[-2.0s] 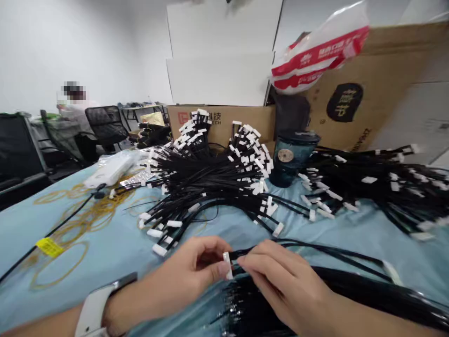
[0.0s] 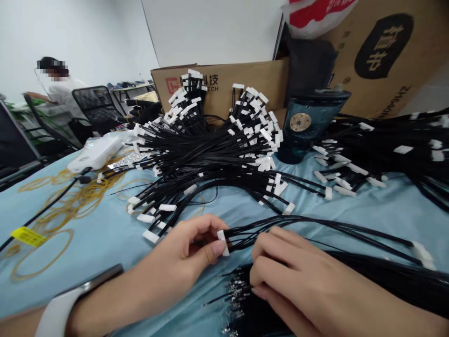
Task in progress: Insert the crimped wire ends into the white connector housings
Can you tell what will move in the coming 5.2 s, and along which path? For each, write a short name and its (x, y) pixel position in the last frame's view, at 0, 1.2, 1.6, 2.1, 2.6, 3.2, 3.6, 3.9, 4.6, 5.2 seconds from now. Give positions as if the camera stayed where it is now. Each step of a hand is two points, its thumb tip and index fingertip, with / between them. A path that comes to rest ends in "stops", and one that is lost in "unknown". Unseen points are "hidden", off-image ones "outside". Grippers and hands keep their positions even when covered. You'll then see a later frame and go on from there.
white connector housing with black wires: (223, 243) (223, 241) (223, 241) (223, 241) (224, 244) (223, 244) (226, 252) (229, 257) (229, 253) (229, 251)
black crimped wire: hidden (313, 243) (312, 243) (311, 245) (310, 248) (315, 253) (332, 240) (330, 237) (328, 240) (328, 240)
left hand: (232, 242)/(232, 241) (232, 240)/(232, 237) (232, 240)/(232, 239) (231, 239)/(231, 241) (232, 243)/(232, 245) (233, 241)/(233, 242) (235, 246)/(237, 246) (236, 252)/(238, 251) (236, 250)/(236, 245) (237, 247)/(236, 243)
right hand: (262, 272)/(256, 293) (267, 232)/(278, 256) (265, 232)/(277, 257) (269, 234)/(265, 251) (265, 230)/(275, 253) (265, 245)/(271, 266) (260, 238)/(254, 254) (262, 243)/(253, 261) (258, 249)/(254, 261) (256, 247)/(254, 265)

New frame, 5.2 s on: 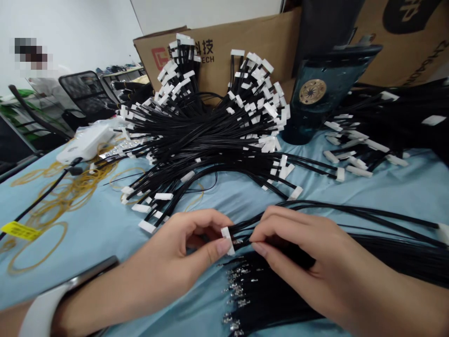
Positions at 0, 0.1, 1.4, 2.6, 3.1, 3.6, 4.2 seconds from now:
white connector housing with black wires: (228, 241) (227, 239) (227, 239) (227, 239) (232, 250) (226, 241) (228, 244)
black crimped wire: (344, 227) (344, 226) (346, 233) (347, 229) (350, 229) (345, 221) (335, 218)
left hand: (237, 236)/(236, 231) (237, 234)/(236, 231) (236, 238)/(236, 232) (235, 237)/(233, 227) (241, 250)/(244, 254) (232, 238)/(230, 230) (227, 239)/(228, 227)
right hand: (258, 235)/(256, 255) (265, 231)/(261, 253) (255, 237)/(262, 262) (254, 237)/(254, 255) (259, 249)/(253, 272) (263, 236)/(254, 262) (260, 228)/(252, 256)

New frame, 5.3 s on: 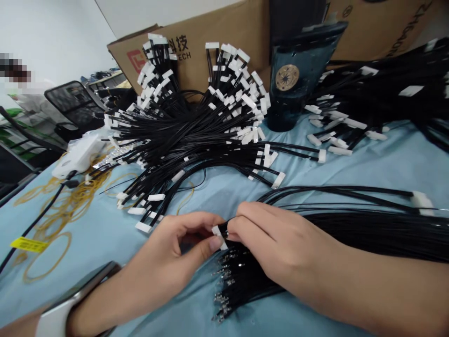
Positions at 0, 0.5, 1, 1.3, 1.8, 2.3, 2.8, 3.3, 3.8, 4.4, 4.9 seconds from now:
white connector housing with black wires: (220, 237) (214, 227) (215, 231) (218, 233) (218, 237) (219, 239) (214, 236) (218, 240) (217, 240) (222, 249) (217, 245)
black crimped wire: hidden hidden (350, 216) (347, 214) (339, 211) (338, 210) (327, 211) (333, 212) (328, 208) (326, 204) (326, 202)
left hand: (226, 235)/(229, 231) (223, 229)/(222, 218) (226, 233)/(224, 222) (226, 234)/(226, 225) (223, 238)/(227, 228) (224, 241)/(227, 227) (229, 227)/(231, 215) (222, 238)/(225, 230) (218, 239)/(223, 227) (217, 252)/(219, 232) (209, 243)/(226, 236)
right hand: (246, 228)/(237, 247) (241, 253)/(248, 265) (245, 225)/(244, 243) (245, 225)/(244, 242) (241, 231)/(240, 247) (241, 228)/(240, 250) (250, 231)/(250, 262) (244, 238)/(234, 253) (237, 237)/(243, 259) (235, 238)/(247, 271) (235, 244)/(238, 268)

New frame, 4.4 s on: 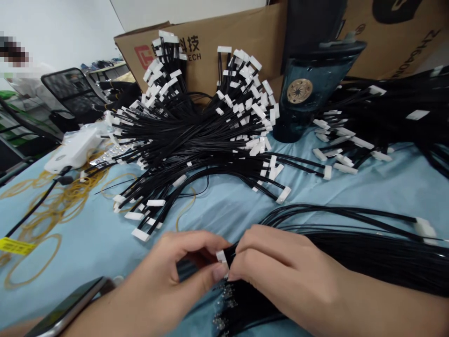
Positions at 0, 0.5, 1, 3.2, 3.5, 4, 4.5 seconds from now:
white connector housing with black wires: (223, 262) (221, 261) (227, 227) (203, 207) (203, 208) (206, 210) (205, 218)
black crimped wire: hidden hidden hidden (302, 223) (291, 226) hidden hidden
left hand: (218, 266)/(220, 244) (210, 257)/(230, 251) (225, 250)/(247, 246) (215, 208)/(214, 234) (212, 209)/(212, 222) (216, 213)/(215, 213) (209, 216)/(210, 220)
right hand: (240, 255)/(252, 293) (242, 264)/(241, 287) (282, 281)/(261, 291) (325, 223)/(323, 232) (320, 225)/(294, 228) (262, 270)/(269, 273) (268, 265)/(272, 289)

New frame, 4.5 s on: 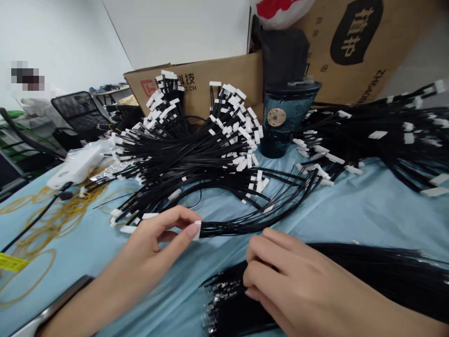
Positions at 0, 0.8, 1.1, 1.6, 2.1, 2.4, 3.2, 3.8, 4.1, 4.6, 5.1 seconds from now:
white connector housing with black wires: (197, 229) (203, 250) (205, 253) (205, 253) (209, 260) (210, 262) (212, 265) (212, 266) (213, 266) (213, 264) (211, 258)
black crimped wire: hidden (241, 254) (241, 253) (241, 258) (239, 257) (239, 261) (242, 267) (237, 263) (234, 263) (232, 264) (234, 260)
left hand: (200, 227)/(202, 232) (215, 248)/(215, 248) (218, 250)/(217, 250) (217, 249)/(216, 249) (218, 256)/(222, 258) (221, 258)/(224, 264) (223, 259)/(228, 263) (223, 264)/(232, 268) (223, 263)/(231, 264) (224, 261)/(231, 263) (222, 254)/(227, 253)
right hand: (255, 275)/(258, 299) (247, 249)/(244, 269) (250, 247)/(251, 269) (252, 253)/(255, 277) (249, 252)/(251, 277) (239, 258)/(250, 270) (246, 269)/(253, 285) (245, 260)/(250, 287) (240, 259)/(245, 283) (240, 265)/(237, 273) (268, 267)/(251, 293)

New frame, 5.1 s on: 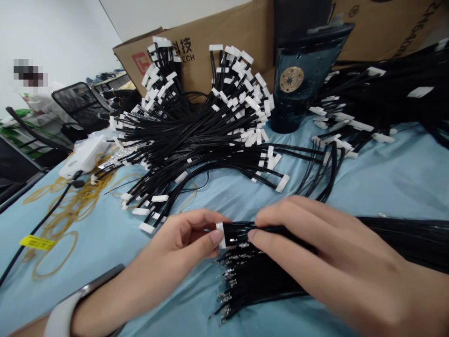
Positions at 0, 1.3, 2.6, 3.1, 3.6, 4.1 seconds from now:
white connector housing with black wires: (221, 235) (226, 242) (227, 240) (228, 240) (228, 241) (229, 245)
black crimped wire: (246, 235) (244, 243) (242, 240) (241, 239) (241, 242) (244, 246)
left hand: (232, 230)/(238, 229) (239, 242)/(246, 237) (241, 245)/(248, 224) (240, 244)/(249, 234) (240, 239)/(247, 234) (245, 252)/(249, 244)
right hand: (285, 240)/(265, 266) (264, 234)/(253, 255) (287, 259)/(273, 284) (284, 266)/(267, 278) (284, 262)/(277, 288) (281, 273)/(248, 277)

